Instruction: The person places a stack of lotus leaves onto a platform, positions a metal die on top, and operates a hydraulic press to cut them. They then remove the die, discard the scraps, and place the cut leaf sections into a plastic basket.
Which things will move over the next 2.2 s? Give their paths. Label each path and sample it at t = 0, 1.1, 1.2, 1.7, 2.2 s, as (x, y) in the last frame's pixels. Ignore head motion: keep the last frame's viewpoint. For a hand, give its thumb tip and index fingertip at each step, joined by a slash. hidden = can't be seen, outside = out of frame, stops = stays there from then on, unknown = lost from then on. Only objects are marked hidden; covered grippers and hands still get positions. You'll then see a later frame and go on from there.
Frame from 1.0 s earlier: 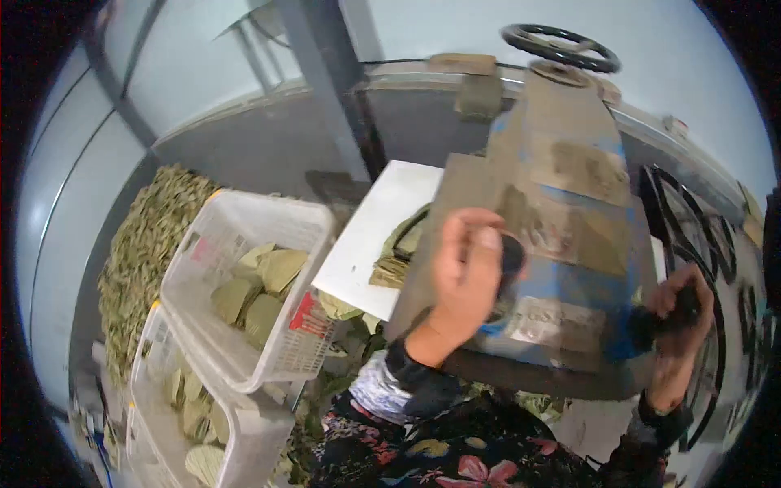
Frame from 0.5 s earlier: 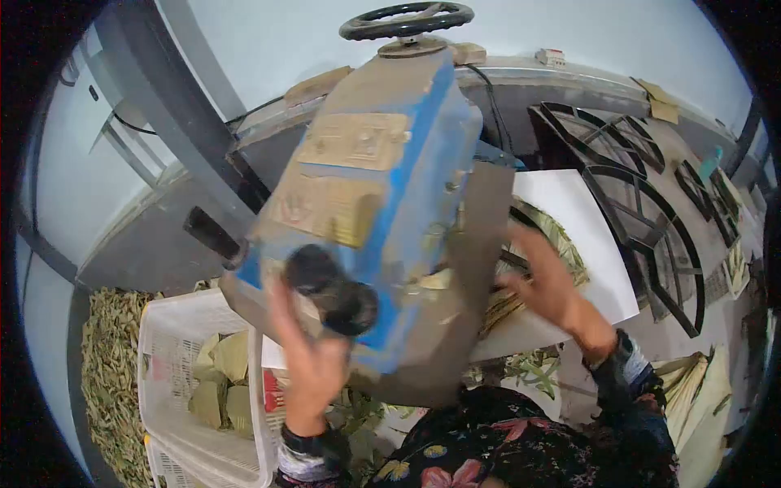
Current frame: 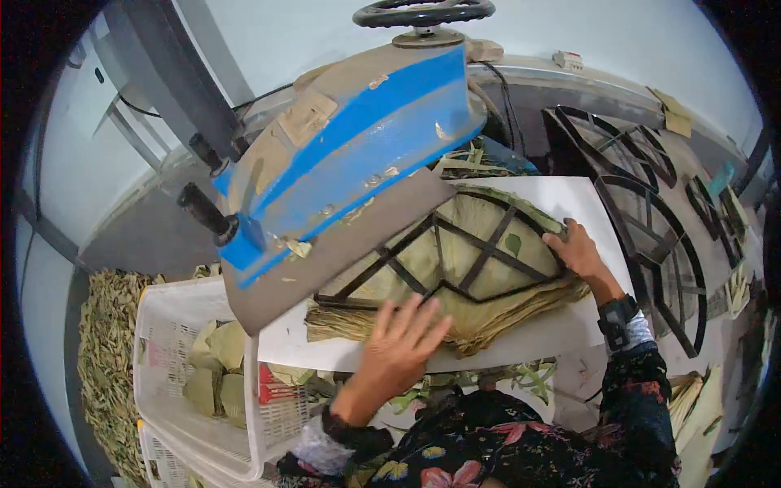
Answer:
fan-shaped black metal die: (439, 250) (446, 255) (444, 253) (449, 294) (550, 257)
stack of lotus leaf sections: (451, 254) (429, 256) (428, 255) (438, 298) (510, 296)
left hand: (415, 340)/(425, 307) (393, 420)/(389, 400) (399, 331)/(402, 300) (403, 303)/(427, 292) (524, 412)/(550, 392)
right hand: (548, 237)/(567, 224) (475, 269)/(471, 242) (473, 256)/(472, 231) (482, 280)/(485, 270) (564, 264)/(572, 252)

